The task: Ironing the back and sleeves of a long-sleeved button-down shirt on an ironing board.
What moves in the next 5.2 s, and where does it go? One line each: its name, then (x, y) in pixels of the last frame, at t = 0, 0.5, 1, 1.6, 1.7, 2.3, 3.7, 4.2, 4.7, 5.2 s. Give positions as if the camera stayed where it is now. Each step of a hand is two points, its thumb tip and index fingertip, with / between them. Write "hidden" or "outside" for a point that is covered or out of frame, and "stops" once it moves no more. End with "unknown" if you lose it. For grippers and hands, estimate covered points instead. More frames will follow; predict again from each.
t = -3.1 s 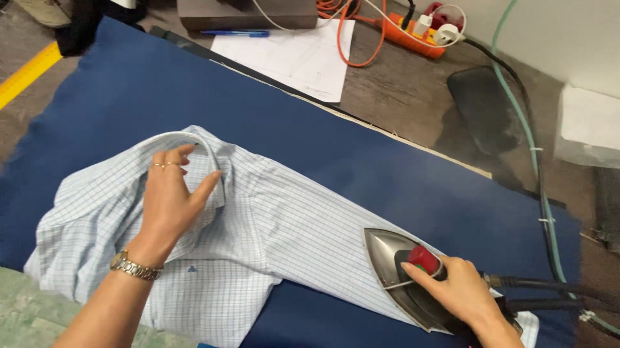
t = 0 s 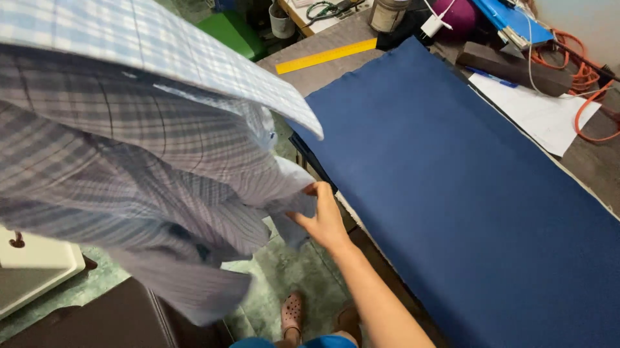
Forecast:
light blue checked shirt: (145, 155) (191, 157) (411, 155) (446, 172) (447, 178) (453, 147) (472, 146) (439, 144) (445, 146) (446, 145)
right hand: (288, 215)/(306, 193) (379, 260)/(374, 261) outside outside outside outside/(605, 296) outside outside (574, 341)/outside (594, 319)/(610, 346)

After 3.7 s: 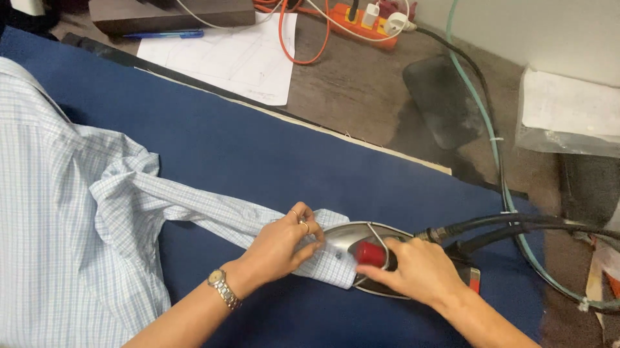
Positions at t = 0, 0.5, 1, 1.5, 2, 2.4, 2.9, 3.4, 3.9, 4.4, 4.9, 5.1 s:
light blue checked shirt: (111, 208) (92, 211) (83, 224) (83, 222) (92, 208) (91, 207) (98, 206) (108, 195) (94, 209) (95, 203) (105, 223) (133, 240)
steam iron with red button: (392, 261) (379, 248) (368, 339) (375, 315) (375, 289) (375, 278) (378, 269) (456, 147) (451, 124) stops
left hand: (313, 249)/(318, 243) (272, 223)/(275, 222) (259, 312)/(251, 319) (279, 269)/(271, 271) (273, 222)/(268, 228) (277, 237)/(275, 235) (279, 219)/(281, 221) (291, 247)/(292, 222) (291, 244)/(298, 244) (288, 261)/(292, 258) (96, 121)/(89, 114) (115, 130)/(111, 125)
right hand: (363, 269)/(383, 257) (349, 250)/(376, 249) (328, 347)/(360, 342) (337, 309)/(366, 310) (337, 283)/(361, 285) (342, 276)/(374, 286) (347, 259)/(377, 265) (453, 115)/(473, 132) (449, 96)/(469, 115) (441, 220)/(429, 226) (479, 241)/(475, 240) (496, 275)/(495, 281)

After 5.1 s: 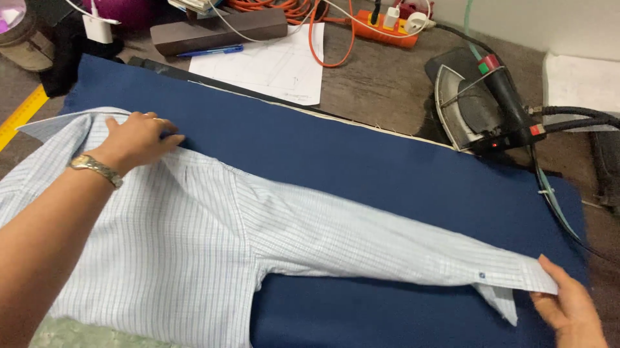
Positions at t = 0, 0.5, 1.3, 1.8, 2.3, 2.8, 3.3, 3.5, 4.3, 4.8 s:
light blue checked shirt: (199, 232) (201, 236) (220, 227) (232, 219) (221, 216) (208, 216) (218, 219) (205, 215) (213, 219) (210, 218)
left hand: (182, 136)/(176, 133) (221, 189)/(221, 177) (231, 148)/(221, 146) (235, 140)/(216, 143) (258, 268)/(271, 245) (308, 228)/(314, 216) (327, 236)/(332, 202) (277, 192)/(261, 158) (277, 268)/(287, 259) (301, 254)/(301, 237)
right hand: (540, 258)/(540, 264) (526, 265)/(518, 269) (534, 236)/(495, 244) (500, 289)/(505, 301) (491, 305)/(505, 314) (415, 247)/(420, 230) (381, 246)/(391, 219) (407, 257)/(424, 230) (372, 272)/(390, 237) (377, 251)/(395, 218)

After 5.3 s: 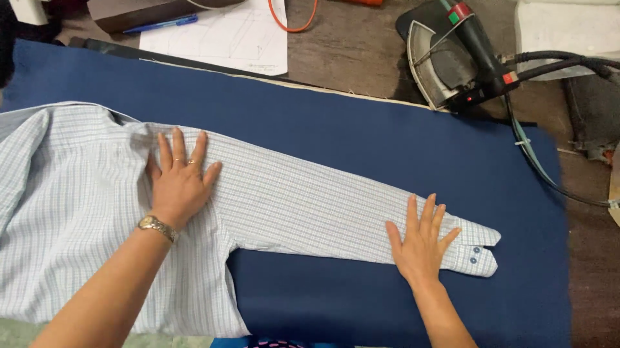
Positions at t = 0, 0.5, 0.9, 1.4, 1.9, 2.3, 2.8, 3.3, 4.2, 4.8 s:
light blue checked shirt: (179, 213) (184, 205) (184, 205) (184, 205) (184, 205) (184, 205) (140, 219) (160, 219) (155, 219) (170, 219)
steam iron with red button: (457, 63) (457, 63) (457, 63) (444, 68) (374, 228) (346, 227) (231, 187) (306, 231) (244, 194) (348, 224)
left hand: (218, 165)/(202, 137) (260, 182)/(246, 149) (259, 183)/(242, 147) (254, 187)/(237, 152) (249, 192)/(238, 158) (198, 154)/(189, 128) (149, 135)/(165, 127) (145, 132)/(157, 128) (150, 133)/(151, 126) (147, 128)/(145, 129)
right hand: (390, 225)/(413, 197) (372, 228)/(393, 198) (472, 62)/(507, 31) (433, 45)/(454, 63) (360, 218)/(368, 226) (320, 218)/(355, 234) (191, 171)/(240, 180) (277, 250)/(318, 242) (201, 178)/(247, 191) (316, 214)/(350, 228)

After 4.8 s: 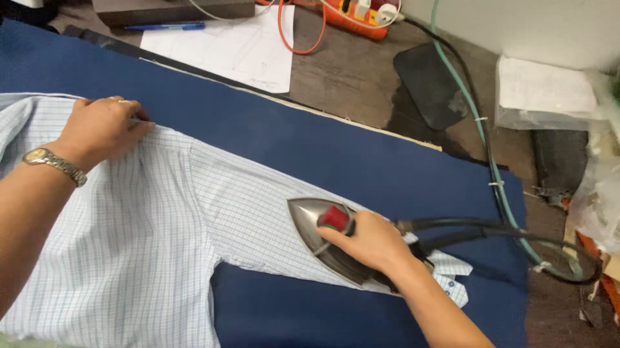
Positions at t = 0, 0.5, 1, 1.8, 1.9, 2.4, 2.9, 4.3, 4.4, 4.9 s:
light blue checked shirt: (160, 217) (174, 209) (149, 228) (64, 173) (63, 148) (194, 158) (212, 182) (216, 185) (216, 185) (176, 193)
steam iron with red button: (349, 242) (444, 154) (453, 128) stops
left hand: (149, 123)/(145, 123) (139, 122)/(137, 130) (125, 153)/(128, 153) unknown
right hand: (317, 229)/(348, 245) (437, 120)/(451, 145) (472, 103)/(490, 98) (428, 199)/(430, 192) (457, 156)/(460, 143) (519, 257)/(525, 246) (487, 293)/(483, 277) (485, 152)/(498, 131) (441, 166)/(446, 145) (306, 239)/(303, 209)

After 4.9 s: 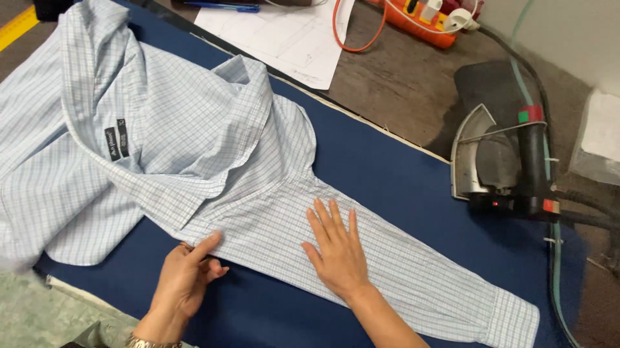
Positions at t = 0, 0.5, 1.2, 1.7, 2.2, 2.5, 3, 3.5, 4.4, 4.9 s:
steam iron with red button: (502, 162) (502, 162) (495, 162) (462, 263) (418, 287) (355, 239) (340, 251) (242, 246) (399, 302) (254, 269)
left hand: (218, 235)/(212, 240) (285, 234)/(280, 210) (330, 237)/(331, 195) (327, 238)/(327, 196) (312, 232)/(311, 192) (274, 233)/(273, 201) (170, 218)/(170, 223) (168, 211)/(168, 213) (168, 215)/(157, 232) (157, 208)/(156, 220)
right hand: (303, 242)/(309, 209) (322, 247)/(331, 216) (516, 126)/(507, 144) (473, 235)/(484, 270) (399, 265)/(418, 294) (328, 218)/(359, 249) (322, 234)/(354, 258) (204, 266)/(257, 253) (373, 307)/(396, 305) (221, 279)/(279, 273)

